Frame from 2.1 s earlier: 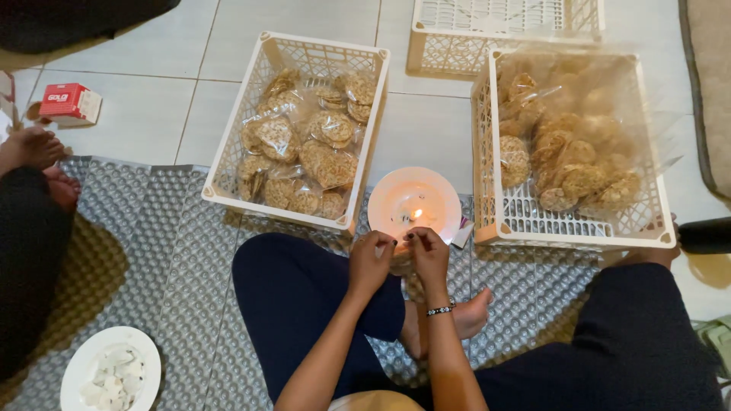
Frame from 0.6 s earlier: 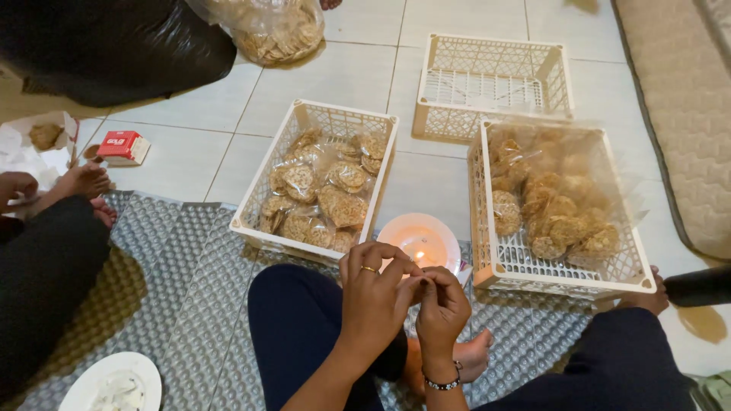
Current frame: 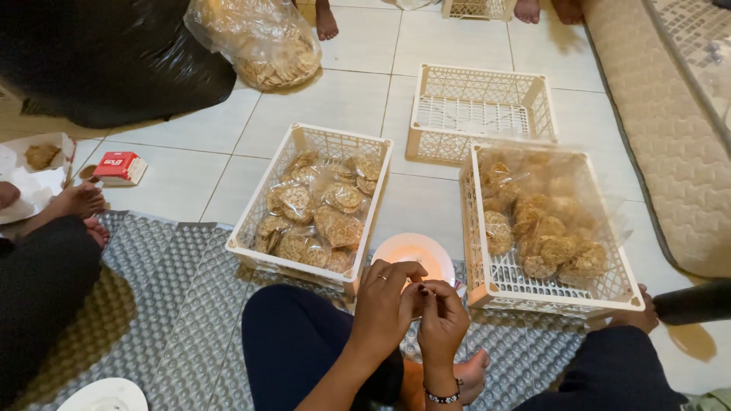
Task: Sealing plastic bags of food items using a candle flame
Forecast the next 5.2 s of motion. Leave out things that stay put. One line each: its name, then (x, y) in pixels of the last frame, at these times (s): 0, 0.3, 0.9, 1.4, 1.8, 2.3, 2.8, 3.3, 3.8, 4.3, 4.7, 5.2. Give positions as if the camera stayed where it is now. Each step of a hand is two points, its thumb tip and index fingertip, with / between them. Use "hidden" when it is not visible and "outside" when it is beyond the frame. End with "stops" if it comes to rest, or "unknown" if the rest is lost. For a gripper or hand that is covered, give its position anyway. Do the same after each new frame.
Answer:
small clear plastic bag of round crackers: (416, 293) (423, 292) (420, 292) (418, 298) (414, 295) (412, 298) (418, 316) (417, 319) (414, 318) (415, 312) stops
left hand: (414, 285)/(423, 273) (420, 285)/(430, 268) (418, 284)/(421, 273) (425, 277)/(407, 277) (410, 279)/(407, 277) (406, 289)/(406, 283) (406, 303)/(406, 301) (406, 294)/(405, 294) (403, 289)/(402, 290) (402, 286)/(402, 287) stops
right hand: (429, 289)/(421, 288) (434, 287)/(426, 287) (434, 286)/(427, 286) (435, 287)/(429, 286) (431, 280)/(428, 283) (419, 284)/(416, 286) (425, 289)/(424, 291) (427, 290)/(426, 291) (430, 288)/(431, 281) (430, 282)/(433, 275) stops

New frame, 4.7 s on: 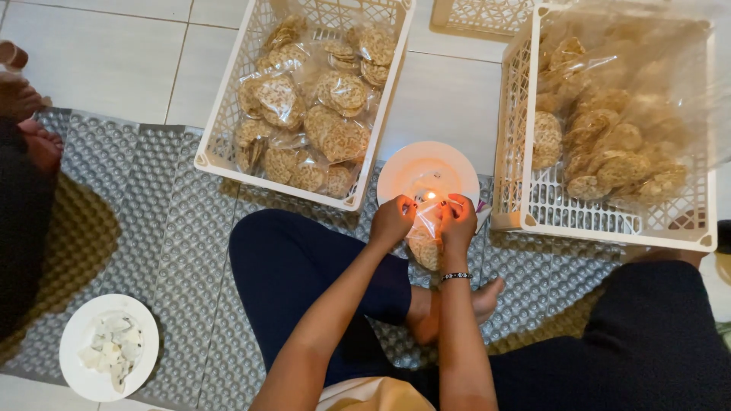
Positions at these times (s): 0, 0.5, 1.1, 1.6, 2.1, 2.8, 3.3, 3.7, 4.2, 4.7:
small clear plastic bag of round crackers: (425, 237) (426, 236) (423, 235) (413, 251) (396, 255) (411, 354) (420, 354) (421, 345) (430, 347) (434, 347)
left hand: (414, 206)/(415, 208) (414, 203)/(415, 206) (414, 204)/(415, 206) (403, 224)/(399, 219) (384, 243)/(386, 239) (415, 371)/(417, 341) (439, 370)/(408, 353) (451, 383)/(418, 338) (436, 352)/(422, 341) (437, 336)/(433, 337)
right hand: (444, 204)/(449, 196) (447, 203)/(452, 196) (445, 203)/(450, 196) (430, 215)/(430, 210) (420, 221)/(417, 224) (465, 329)/(459, 332) (465, 335)/(462, 332) (470, 327)/(464, 330) (462, 317)/(459, 318) (461, 327)/(461, 317)

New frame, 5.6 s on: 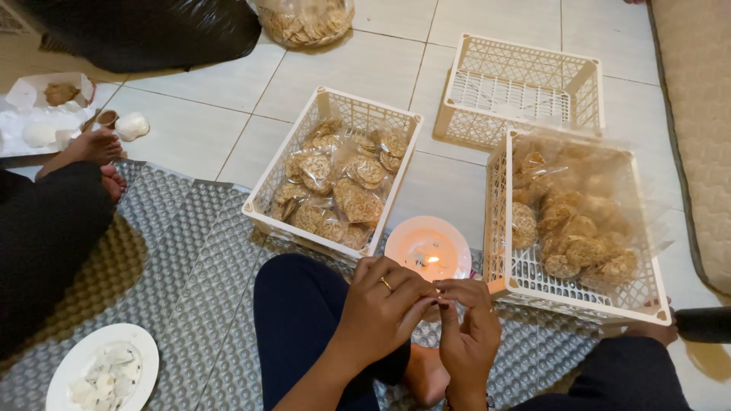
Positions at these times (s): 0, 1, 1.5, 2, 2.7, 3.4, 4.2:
small clear plastic bag of round crackers: (435, 306) (430, 307) (411, 294) (434, 291) (426, 301) (425, 299) (426, 294)
left hand: (434, 294)/(430, 293) (407, 291)/(406, 293) (408, 275)/(403, 278) (420, 280)/(416, 279) (415, 277)/(413, 269) (417, 272)/(416, 271) (416, 267)/(414, 269)
right hand: (448, 297)/(438, 298) (458, 298)/(457, 283) (423, 285)/(423, 287) (453, 283)/(452, 279) (443, 274)/(437, 275) (444, 269)/(445, 261) (448, 267)/(447, 263)

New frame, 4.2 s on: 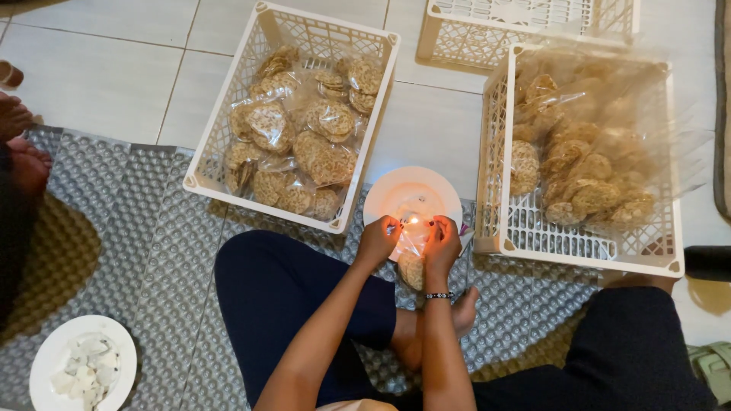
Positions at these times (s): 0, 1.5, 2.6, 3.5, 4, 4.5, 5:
small clear plastic bag of round crackers: (412, 256) (399, 270) (389, 369) (410, 372) (435, 367) (443, 341) (491, 339)
left hand: (400, 227)/(399, 228) (382, 240)/(380, 242) (386, 401)/(379, 380) outside/(398, 375) (441, 387)/(405, 379) (430, 340)/(438, 346) (480, 326)/(482, 328)
right hand: (436, 224)/(435, 219) (419, 233)/(418, 231) (460, 344)/(439, 348) (465, 348)/(455, 376) (467, 364)/(465, 360) (482, 329)/(481, 325) (535, 327)/(523, 325)

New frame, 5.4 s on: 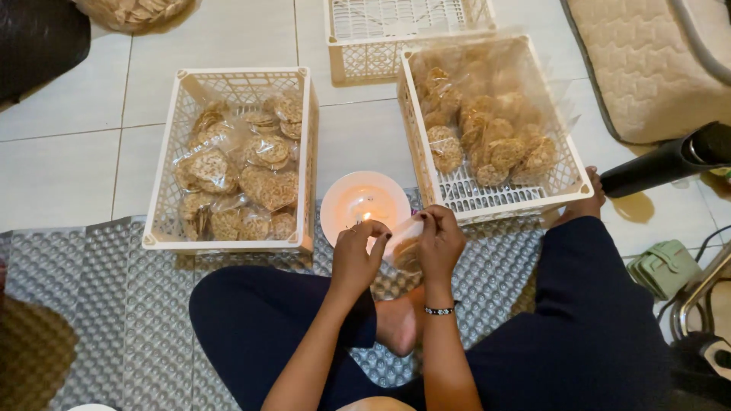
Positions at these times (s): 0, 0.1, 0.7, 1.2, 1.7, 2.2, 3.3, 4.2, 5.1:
small clear plastic bag of round crackers: (404, 248) (399, 249) (375, 254) (374, 255) (370, 256) (371, 256) (377, 251) (380, 249) (385, 249)
left hand: (388, 236)/(387, 235) (381, 235)/(382, 233) (353, 234)/(354, 235) (352, 230)/(352, 231) (348, 233)/(347, 234) (349, 231)/(348, 232) (355, 225)/(354, 228) (357, 223)/(354, 228) (363, 228)/(363, 226)
right hand: (429, 212)/(424, 215) (419, 210)/(414, 212) (389, 217)/(385, 220) (381, 221)/(377, 222) (377, 222)/(373, 225) (379, 223)/(375, 224) (390, 218)/(387, 222) (396, 217)/(392, 221) (405, 217)/(400, 221)

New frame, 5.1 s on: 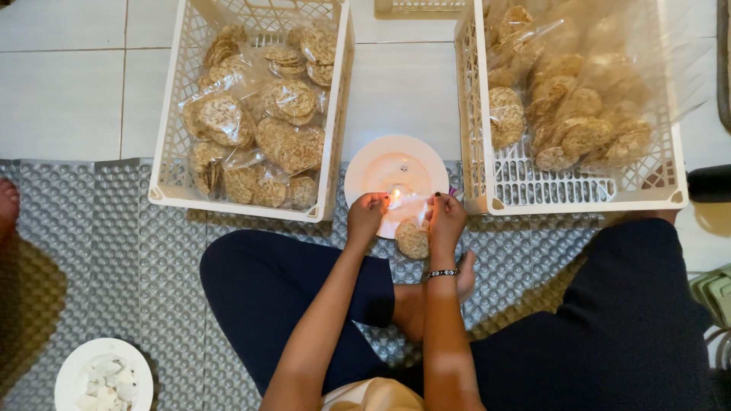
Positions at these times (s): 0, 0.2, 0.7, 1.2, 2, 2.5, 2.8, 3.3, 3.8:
small clear plastic bag of round crackers: (410, 228) (411, 228) (416, 229) (416, 229) (393, 246) (425, 261) (451, 296) (470, 333) (474, 339)
left hand: (388, 201)/(388, 198) (386, 203)/(380, 194) (393, 201)/(377, 194) (391, 201)/(374, 193) (368, 234)/(368, 227) (382, 271)/(369, 251) (417, 337)/(399, 319) (400, 392)/(392, 365) outside/(353, 306)
right hand: (437, 196)/(431, 199) (437, 196)/(431, 198) (443, 197)/(437, 199) (443, 197)/(437, 199) (426, 217)/(419, 216) (481, 246)/(470, 244) (523, 299)/(506, 292) (559, 356)/(543, 338) (556, 362)/(540, 343)

